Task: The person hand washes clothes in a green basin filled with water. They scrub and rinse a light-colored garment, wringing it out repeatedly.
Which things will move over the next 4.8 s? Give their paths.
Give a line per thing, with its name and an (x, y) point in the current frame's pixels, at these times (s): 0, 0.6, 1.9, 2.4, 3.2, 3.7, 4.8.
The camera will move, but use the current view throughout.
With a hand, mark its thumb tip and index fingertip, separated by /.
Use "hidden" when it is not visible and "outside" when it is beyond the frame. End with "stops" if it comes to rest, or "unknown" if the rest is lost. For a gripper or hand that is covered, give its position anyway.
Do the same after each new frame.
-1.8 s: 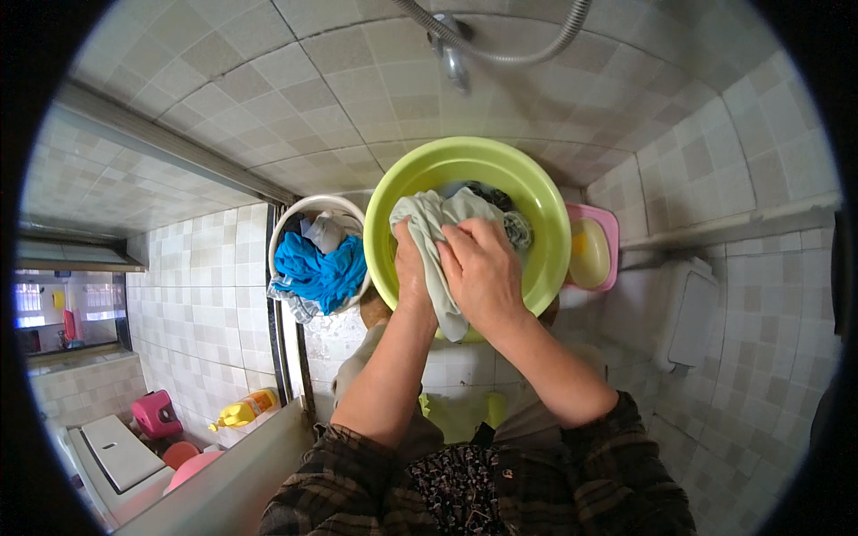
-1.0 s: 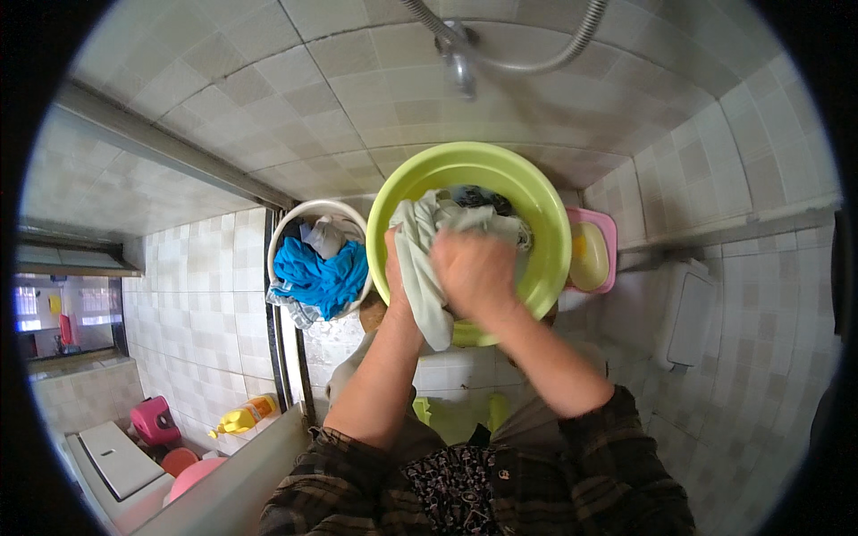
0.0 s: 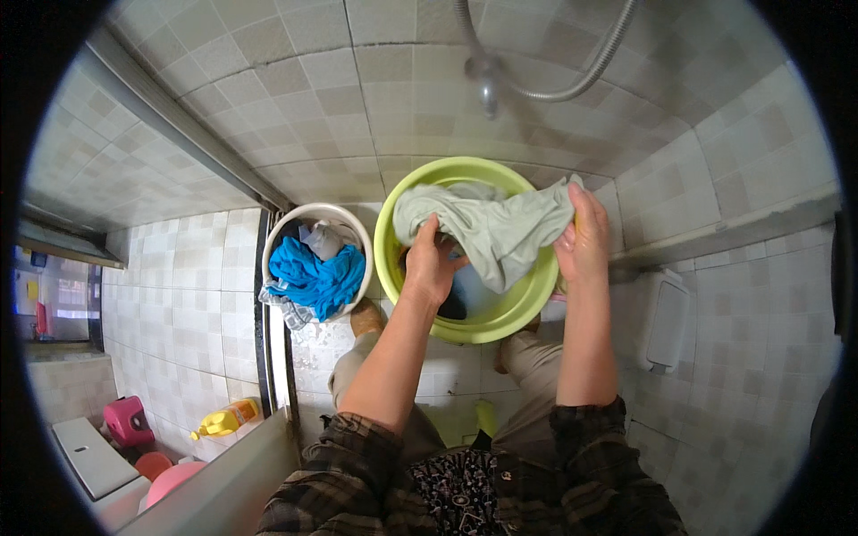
pale green garment: (493, 228) (444, 275) (426, 279) (448, 300) (465, 295) (479, 295) (452, 277)
yellow soap bar: hidden hidden hidden hidden hidden (476, 210) (542, 216)
left hand: (429, 216)/(450, 215) (430, 219)/(455, 209) (391, 218)/(420, 207) (429, 221)/(452, 211) (455, 249)/(447, 226) (477, 253)/(479, 229) (427, 224)/(438, 229)
right hand: (576, 189)/(567, 204) (478, 242)/(491, 257) (445, 208)/(427, 218) (410, 213)/(428, 223) (435, 221)/(432, 228) (482, 214)/(459, 214) (532, 221)/(518, 198)

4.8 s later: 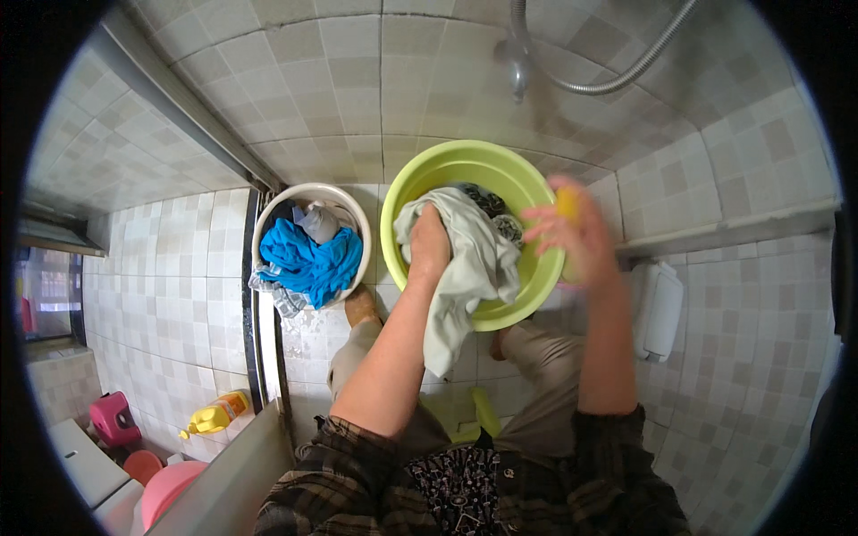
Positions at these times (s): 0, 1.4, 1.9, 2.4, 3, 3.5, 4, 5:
pale green garment: (466, 261) (474, 218) (440, 200) (453, 243) (462, 231) (466, 246) (481, 231) (479, 226)
yellow soap bar: (567, 204) hidden hidden hidden (513, 230) hidden hidden hidden
left hand: (444, 205)/(453, 211) (445, 194)/(469, 199) (447, 205)/(464, 202) (438, 213)/(463, 205) (510, 256)/(492, 212) (501, 268)/(490, 237) (498, 243)/(487, 218) (416, 189)/(449, 179)
right hand: (559, 208)/(543, 184) (508, 230)/(495, 198) (492, 197)/(480, 167) (482, 203)/(466, 196) (504, 207)/(487, 185) (467, 218)/(454, 211) (520, 203)/(514, 203) (542, 192)/(518, 191)

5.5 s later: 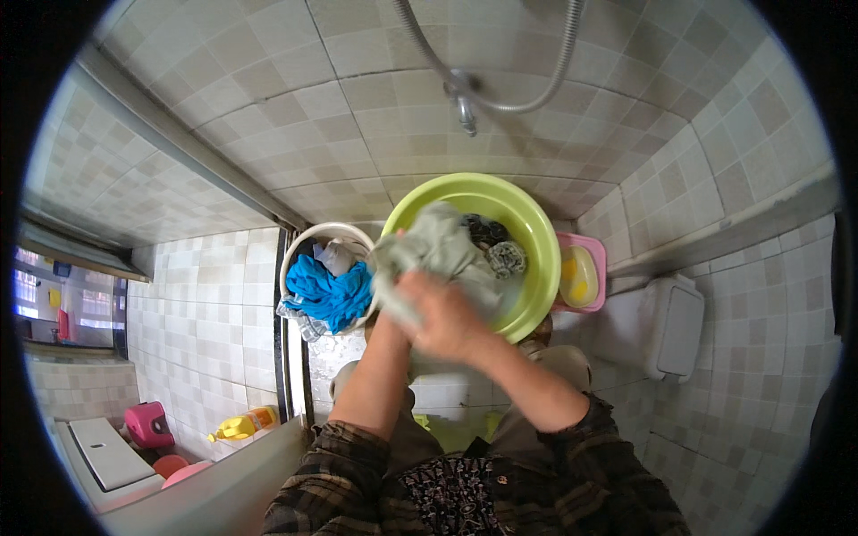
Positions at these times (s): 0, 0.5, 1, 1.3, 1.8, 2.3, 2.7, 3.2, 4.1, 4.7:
pale green garment: (434, 261) (421, 259) (474, 259) (435, 301) (415, 247) (463, 217) (443, 269) (451, 257) (458, 228) (488, 245)
left hand: (404, 243)/(440, 239) (410, 253)/(430, 243) (423, 280)/(454, 266) (372, 275)/(436, 253) (422, 237)/(442, 228) (436, 222)/(455, 225) (418, 226)/(435, 213) (431, 240)/(443, 235) (443, 234)/(460, 224) (458, 239)/(480, 233)
right hand: (410, 307)/(406, 286) (409, 295)/(422, 279) (528, 195)/(517, 194) (411, 347)/(407, 320) (421, 278)/(443, 266) (517, 176)/(482, 174) (388, 338)/(395, 329) (405, 270)/(429, 263) (425, 258)/(439, 238) (475, 200)/(497, 213)

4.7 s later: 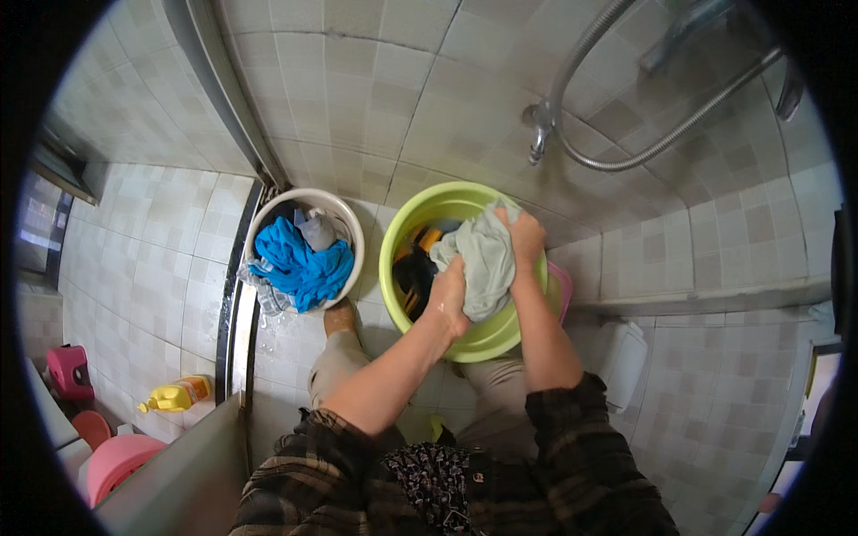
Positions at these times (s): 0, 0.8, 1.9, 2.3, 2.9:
pale green garment: (483, 257) (489, 230) (443, 261) (477, 233) (445, 238)
left hand: (457, 244)/(474, 243) (443, 214)/(467, 226) (397, 228)/(418, 212) (401, 214)/(440, 212) (427, 241)/(441, 232)
right hand: (485, 212)/(497, 228) (521, 219)/(503, 197) (496, 257)/(505, 221) (533, 229)/(531, 208) (445, 253)/(459, 249)

